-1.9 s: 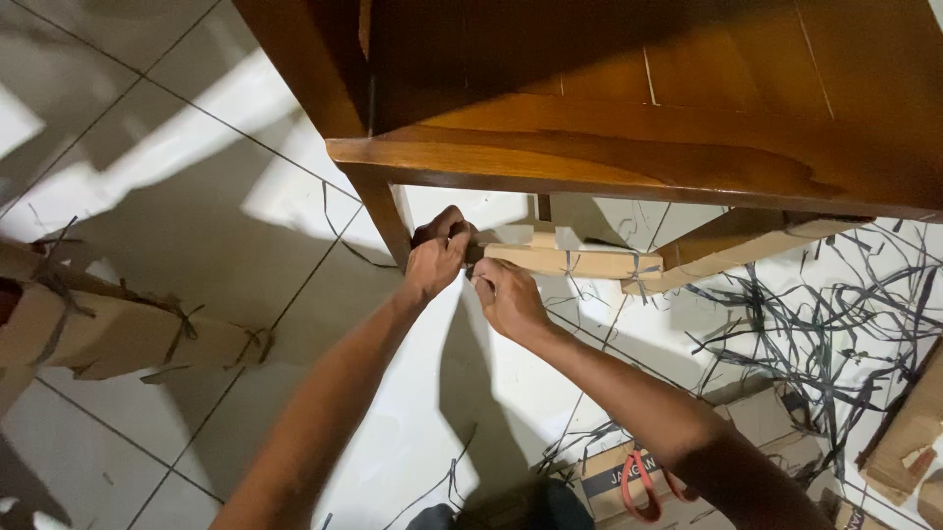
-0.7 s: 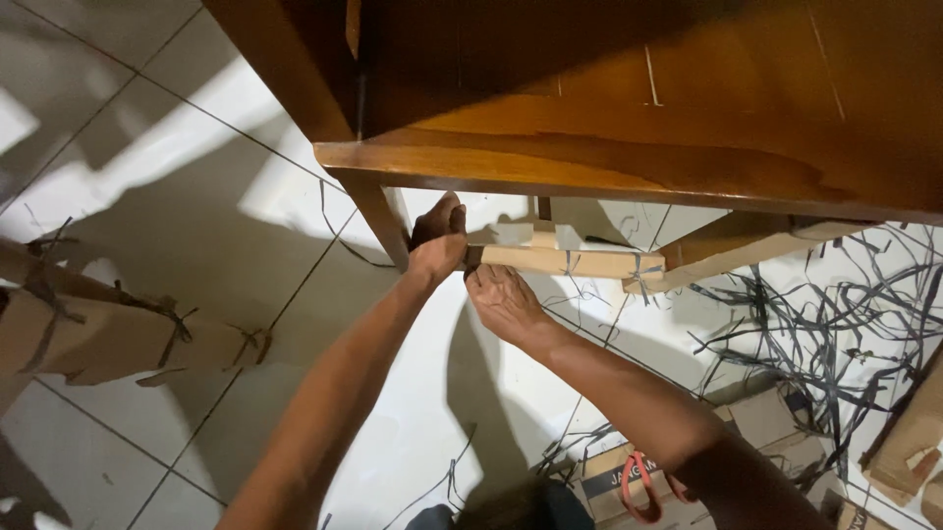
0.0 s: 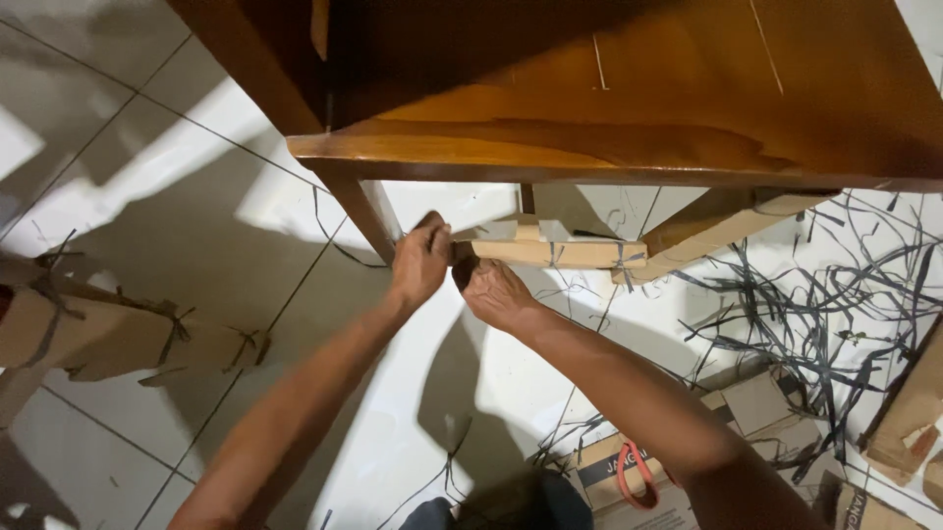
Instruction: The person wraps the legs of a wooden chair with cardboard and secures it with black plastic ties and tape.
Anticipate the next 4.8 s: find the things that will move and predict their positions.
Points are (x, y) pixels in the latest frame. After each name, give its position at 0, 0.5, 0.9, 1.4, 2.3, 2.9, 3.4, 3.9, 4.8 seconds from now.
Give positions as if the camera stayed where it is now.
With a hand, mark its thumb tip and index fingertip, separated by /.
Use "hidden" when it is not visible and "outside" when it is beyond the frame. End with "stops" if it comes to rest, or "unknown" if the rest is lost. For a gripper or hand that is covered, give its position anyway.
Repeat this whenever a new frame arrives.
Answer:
black plastic tie: (458, 258) (458, 259) (457, 258) (458, 257) (452, 255) (441, 237) (449, 256) stops
left hand: (445, 221)/(446, 248) (444, 201)/(446, 219) (449, 205)/(451, 220) (446, 206)/(448, 220) (446, 207)/(449, 221) (452, 232)/(433, 207) (444, 256)/(443, 244) (453, 253)/(454, 243) (450, 255)/(449, 251)
right hand: (467, 284)/(475, 291) (470, 286)/(474, 289) (467, 281)/(469, 287) (474, 287)/(475, 291) (457, 263)/(463, 266) (466, 262)/(471, 263) (459, 265)/(460, 263) (459, 265)/(458, 263) (455, 255)/(457, 262)

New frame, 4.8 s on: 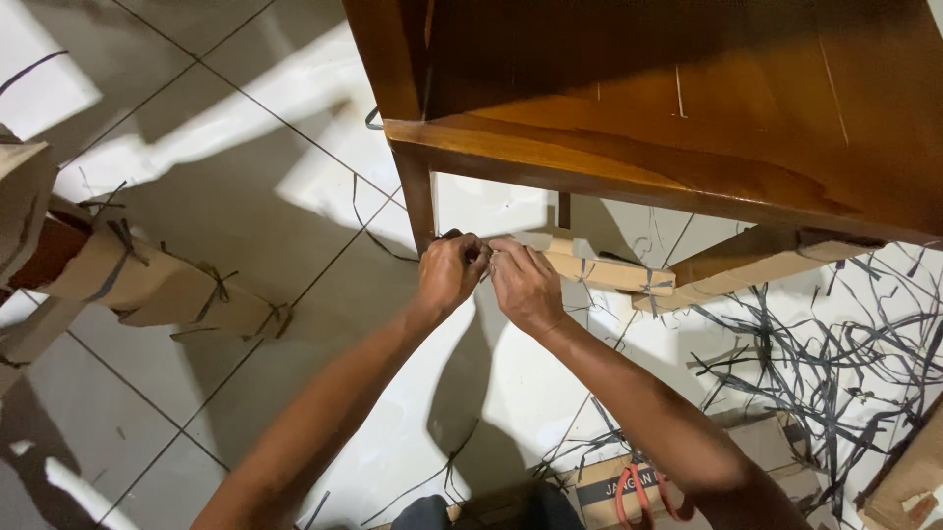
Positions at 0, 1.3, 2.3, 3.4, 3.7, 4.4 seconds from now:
right hand: (493, 258)/(493, 264) (489, 264)/(489, 265) (492, 264)/(490, 262) (508, 289)/(506, 286) (499, 285)/(502, 294) (511, 323)/(511, 322)

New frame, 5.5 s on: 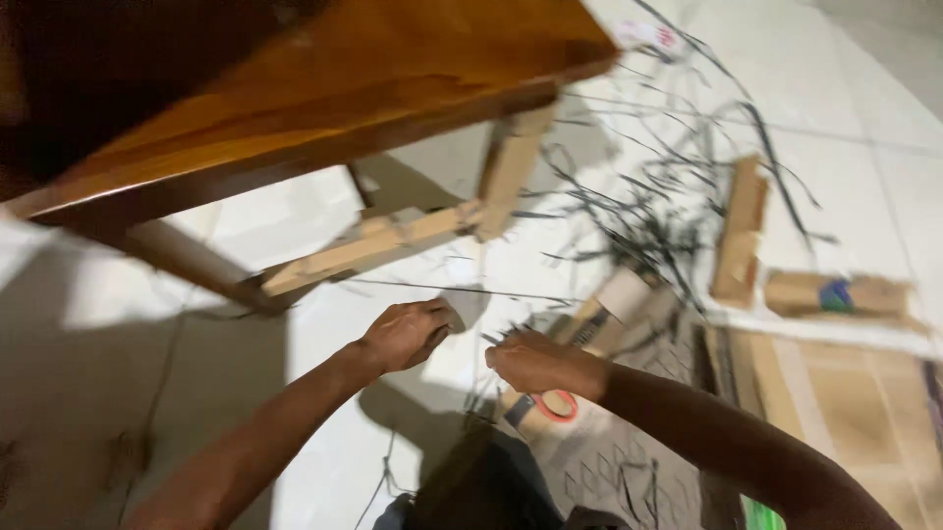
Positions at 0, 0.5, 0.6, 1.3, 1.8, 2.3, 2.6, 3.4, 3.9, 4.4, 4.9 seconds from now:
folded brown cardboard strip: (740, 231) (740, 231) (740, 231) (747, 230) (729, 255) (716, 298) (686, 346) (513, 324) (426, 336) (268, 333) (164, 364)
left hand: (445, 328)/(449, 329) (636, 353)/(633, 355) (660, 370)/(658, 370) (643, 336)/(636, 337) (669, 300)/(652, 320) (700, 302)/(705, 309) (672, 347)/(664, 331) (499, 323)/(496, 308) (396, 373)/(389, 351) (247, 381)/(238, 359) (214, 400)/(203, 385)
right hand: (507, 368)/(508, 372) (620, 392)/(622, 398) (655, 397)/(657, 403) (732, 303)/(716, 293) (754, 310)/(754, 310) (667, 427)/(629, 396) (618, 455)/(599, 439) (522, 358)/(509, 319) (456, 369)/(463, 344) (303, 358)/(309, 327) (184, 354)/(166, 331)

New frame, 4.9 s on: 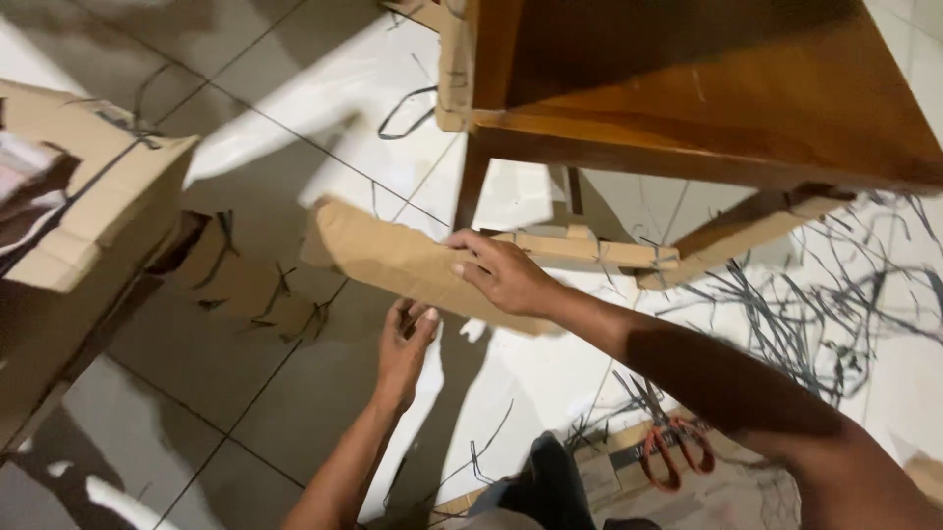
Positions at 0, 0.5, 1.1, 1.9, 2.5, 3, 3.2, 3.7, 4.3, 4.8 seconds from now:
folded brown cardboard strip: (413, 268) (458, 224) (458, 204) (464, 193) (457, 208) (458, 200) (465, 198) (468, 193) (489, 220) (532, 254)
wooden chair: (670, 88) (670, 88) (670, 88) (670, 88) (670, 88) (670, 88) (670, 88) (670, 88) (676, 98) (709, 103)
left hand: (436, 313)/(411, 298) (483, 248)/(423, 169) (494, 213)/(461, 173) (486, 208)/(453, 164) (492, 251)/(472, 207) (477, 226)/(463, 184) (470, 223)/(467, 177) (486, 206)/(473, 173) (527, 220)/(490, 172) (580, 272)/(541, 190)
right hand: (453, 268)/(442, 244) (488, 246)/(480, 236) (484, 236)/(486, 224) (443, 201)/(474, 152) (450, 212)/(464, 183) (438, 196)/(467, 159) (440, 195)/(471, 161) (453, 190)/(455, 183) (460, 229)/(467, 203) (520, 267)/(519, 234)

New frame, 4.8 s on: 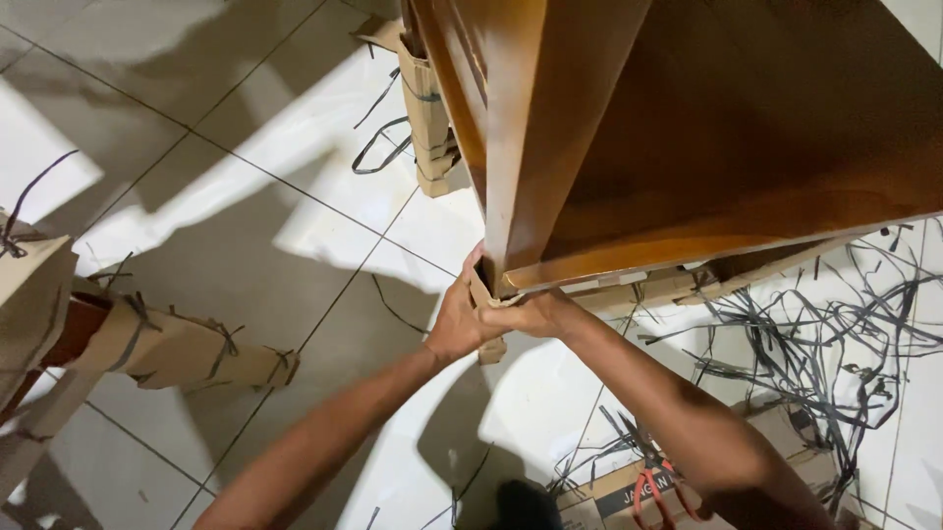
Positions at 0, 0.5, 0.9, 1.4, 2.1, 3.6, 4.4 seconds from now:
folded brown cardboard strip: (485, 302) (488, 309) (490, 315) (541, 261) (553, 265) (575, 326) (587, 345)
wooden chair: (648, 140) (659, 147) (628, 149) (635, 96) (628, 99) (630, 218) (630, 218)
left hand: (532, 322)/(491, 233) (510, 326)/(502, 288) (514, 323)/(511, 293) (567, 281)/(554, 243) (586, 280)/(567, 248) (609, 348)/(582, 306) (623, 362)/(604, 323)
right hand: (473, 316)/(474, 279) (609, 294)/(605, 320) (595, 314)/(619, 313) (632, 240)/(625, 240) (599, 260)/(595, 264) (748, 521)/(740, 488) (690, 506)/(683, 489)

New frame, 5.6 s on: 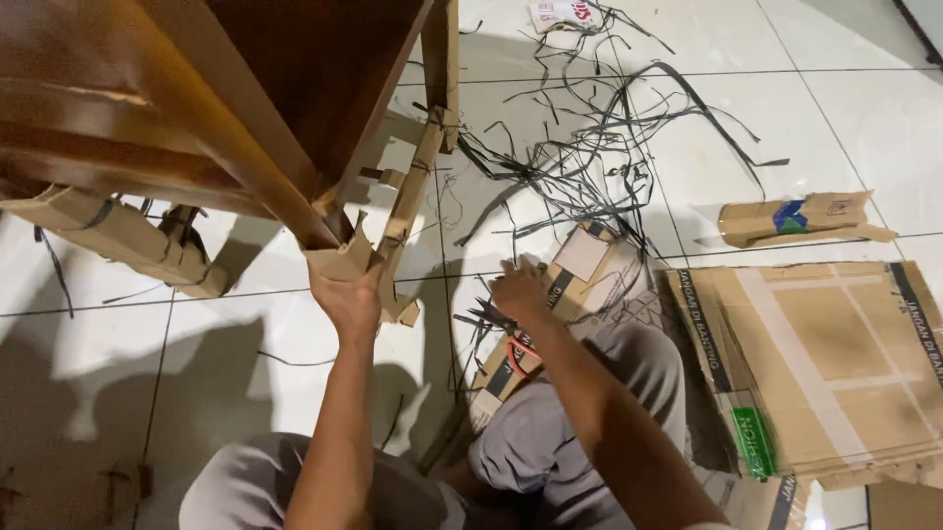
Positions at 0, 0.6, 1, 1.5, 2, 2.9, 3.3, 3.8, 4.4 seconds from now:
black plastic tie: hidden hidden hidden (513, 303) (516, 303) (519, 274) (444, 256) (390, 282) (391, 286)
left hand: (390, 251)/(344, 225) (387, 255)/(344, 234) (390, 248)/(350, 229) (383, 254)/(343, 231) (391, 251)/(347, 229) (385, 247)/(343, 228) (390, 251)/(345, 241) (391, 264)/(350, 243) (300, 238)/(307, 225)
right hand: (486, 283)/(499, 261) (513, 290)/(511, 285) (523, 288)/(525, 279) (510, 307)/(537, 297) (511, 305)/(543, 295) (523, 252)/(526, 252) (437, 247)/(439, 241) (353, 215)/(362, 209) (345, 205)/(347, 222)

